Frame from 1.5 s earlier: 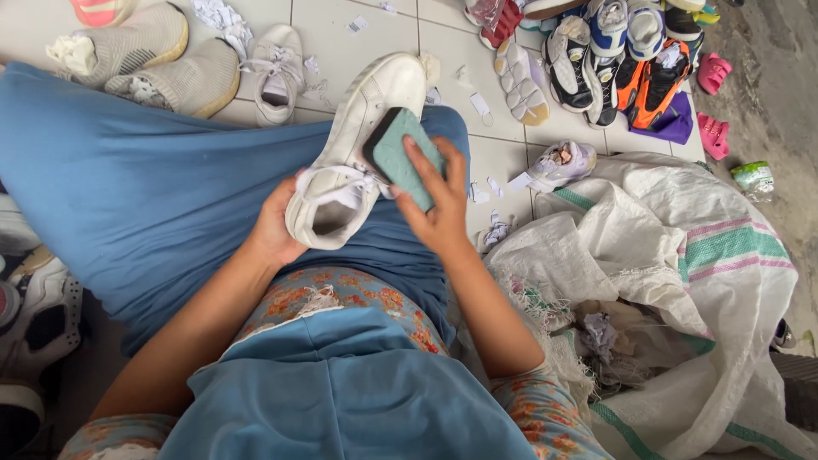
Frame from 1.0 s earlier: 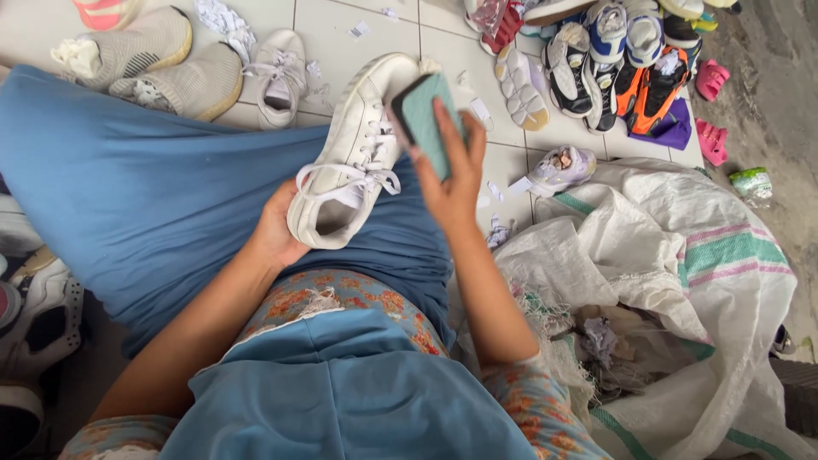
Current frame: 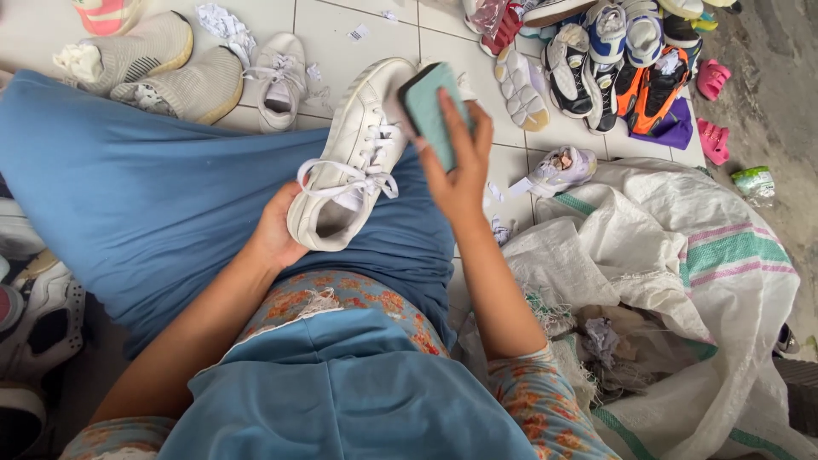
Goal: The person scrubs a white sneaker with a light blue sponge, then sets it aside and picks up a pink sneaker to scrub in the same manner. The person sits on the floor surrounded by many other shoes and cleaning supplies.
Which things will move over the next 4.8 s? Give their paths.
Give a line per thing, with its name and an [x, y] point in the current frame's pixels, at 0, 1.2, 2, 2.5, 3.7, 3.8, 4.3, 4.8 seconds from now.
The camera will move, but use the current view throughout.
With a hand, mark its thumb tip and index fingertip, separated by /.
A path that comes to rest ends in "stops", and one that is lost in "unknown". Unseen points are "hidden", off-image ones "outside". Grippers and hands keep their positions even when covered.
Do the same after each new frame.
white lace-up sneaker: [354, 156] [343, 159] [329, 154] [312, 140] [344, 180] [345, 178] [358, 143] [345, 143]
light blue sponge: [435, 115] [395, 161] [392, 176] [394, 188] [388, 217] [387, 214] [441, 157] [397, 149]
left hand: [305, 177]/[331, 174] [316, 178]/[339, 161] [314, 180]/[321, 150] [304, 171]/[310, 144] [346, 192]/[323, 178] [350, 191]/[351, 195] [346, 137]/[351, 146] [326, 122]/[327, 132]
right hand: [419, 139]/[443, 96] [387, 180]/[412, 141] [381, 197]/[403, 154] [388, 204]/[407, 168] [398, 221]/[387, 198] [400, 224]/[390, 201] [437, 175]/[446, 144] [375, 175]/[411, 136]

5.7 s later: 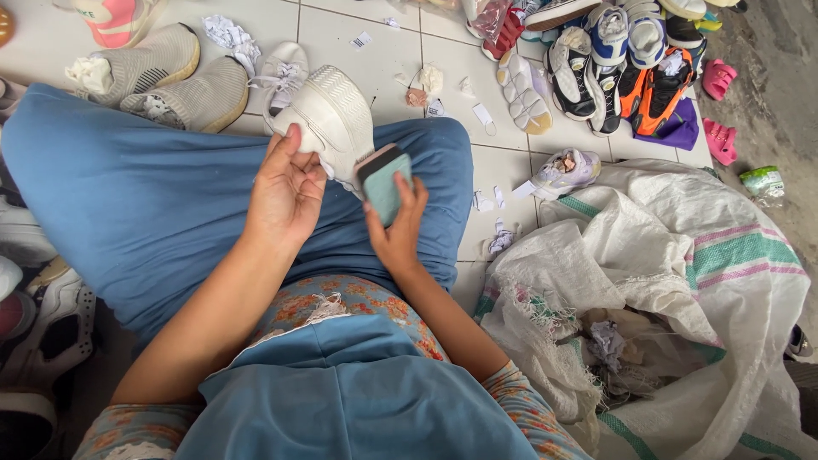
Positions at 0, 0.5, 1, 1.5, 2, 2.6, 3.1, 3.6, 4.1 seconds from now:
white lace-up sneaker: [330, 124] [329, 125] [324, 132] [324, 125] [352, 98] [337, 88] [336, 104] [311, 54] outside
white lace-up sneaker: [284, 80] [284, 80] [284, 80] [284, 80] [284, 80] [284, 80] outside outside outside
light blue sponge: [385, 183] [384, 168] [399, 159] [398, 135] [394, 77] [373, 106] stops
left hand: [296, 129]/[295, 136] [313, 138]/[311, 125] [358, 182]/[349, 169] [369, 196]/[356, 195] [369, 147]/[342, 133] [337, 149]/[341, 142] [308, 157]/[302, 137] [291, 106]/[290, 87] [14, 70]/[6, 59]
right hand: [368, 205]/[398, 173] [366, 190]/[397, 155] [386, 183]/[410, 137] [392, 158]/[404, 116] [392, 87]/[407, 63] [351, 112]/[364, 88] [319, 159]/[330, 146] [296, 99]/[310, 93] [45, 74]/[29, 45]

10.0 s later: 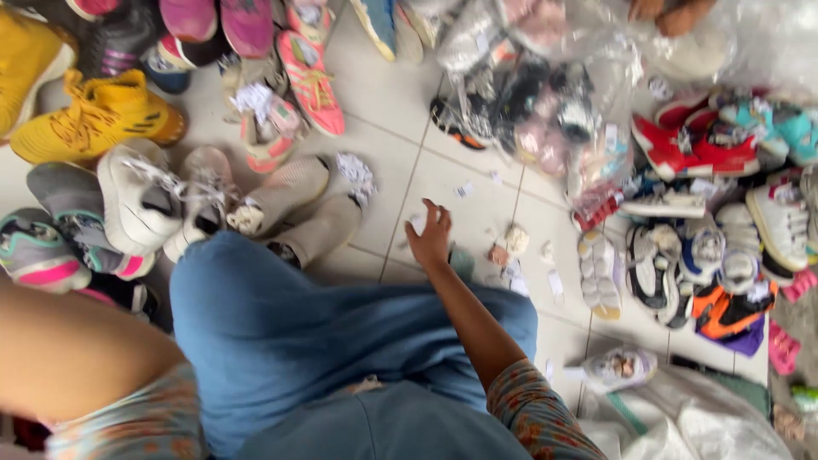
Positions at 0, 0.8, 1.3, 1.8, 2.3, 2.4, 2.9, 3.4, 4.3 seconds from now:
light blue sponge: [461, 262] [461, 262] [461, 262] [461, 262] [461, 262] [461, 262] [461, 262] [461, 262] [472, 246]
pink sneaker with teal lining: [248, 23] outside [400, 144] [432, 247] [417, 257] [413, 251] [395, 258] [371, 217] [379, 232]
pink sneaker with teal lining: [189, 15] outside [351, 110] [406, 204] [410, 209] [413, 210] [442, 214] [412, 225] [412, 225]
right hand: [408, 221]/[425, 197] [258, 40]/[274, 60] [384, 188]/[391, 180] [388, 266]/[398, 261] [440, 228]/[427, 219] [433, 219]/[418, 197] [430, 233]/[435, 218] [397, 234]/[412, 230] [459, 248]/[499, 223]

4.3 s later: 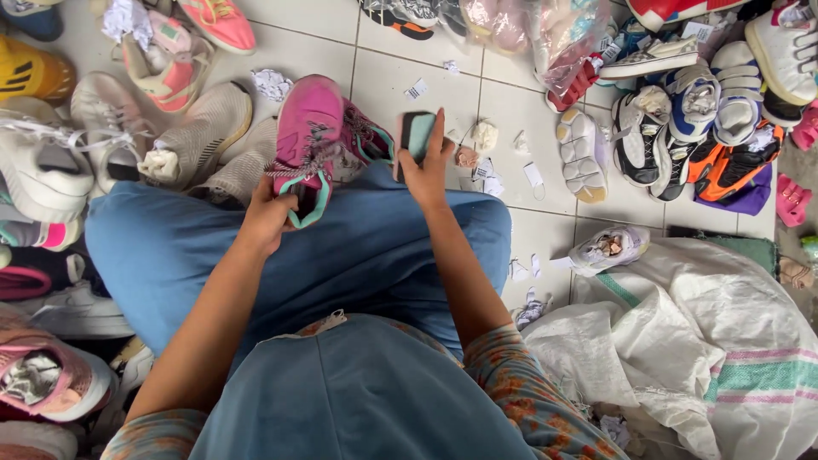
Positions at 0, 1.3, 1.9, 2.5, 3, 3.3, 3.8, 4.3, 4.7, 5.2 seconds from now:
light blue sponge: [415, 143] [338, 166] [357, 146] [421, 142] [385, 176] [358, 166] [367, 140] [408, 165] [384, 167] [369, 123]
pink sneaker with teal lining: [307, 147] [312, 167] [318, 178] [340, 157] [347, 147] [325, 168] [325, 169] [346, 141] [341, 154] [327, 170]
left hand: [297, 203]/[289, 174] [280, 218]/[271, 164] [290, 211]/[281, 152] [300, 214]/[291, 164] [304, 209]/[297, 163] [300, 206]/[293, 147] [291, 208]/[285, 145] [300, 208]/[298, 159] [299, 206]/[292, 149] [296, 203]/[288, 140]
right hand: [407, 151]/[444, 112] [351, 182]/[349, 139] [358, 169]/[357, 124] [403, 165]/[423, 128] [386, 195]/[400, 156] [366, 188]/[364, 142] [371, 167]/[365, 121] [397, 185]/[419, 145] [386, 183]/[393, 142] [371, 157]/[357, 109]

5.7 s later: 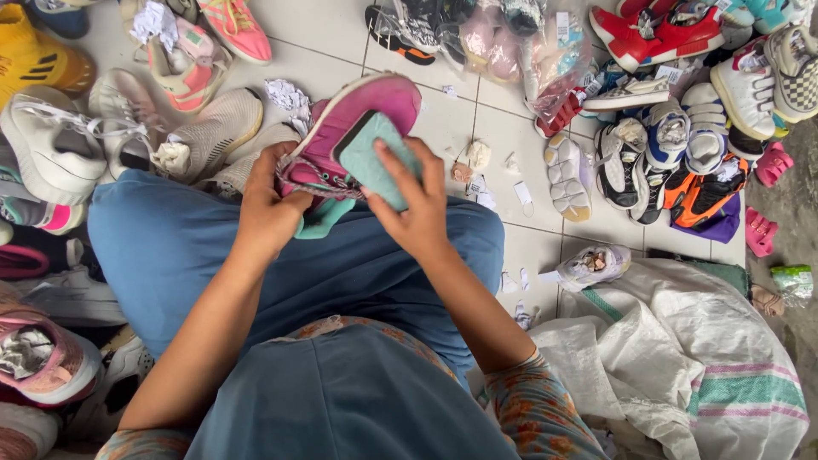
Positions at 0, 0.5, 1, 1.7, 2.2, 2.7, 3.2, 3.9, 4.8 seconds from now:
light blue sponge: [378, 160] [443, 142] [353, 154] [399, 166] [429, 120] [377, 157] [441, 148] [418, 131] [399, 155]
pink sneaker with teal lining: [340, 147] [356, 146] [348, 156] [358, 142] [355, 150] [341, 154] [358, 146] [350, 161] [348, 159]
left hand: [301, 200]/[297, 150] [309, 209]/[307, 164] [310, 200]/[307, 149] [313, 209]/[311, 164] [307, 195]/[304, 144] [300, 202]/[299, 152] [321, 210]/[310, 167] [313, 195]/[309, 140] [314, 191]/[301, 149]
right hand: [382, 181]/[394, 139] [420, 168]/[444, 134] [363, 181]/[364, 134] [391, 187]/[411, 152] [415, 142]/[430, 103] [379, 179]/[387, 136] [418, 173]/[446, 141] [404, 162]/[408, 118] [389, 180]/[404, 140]

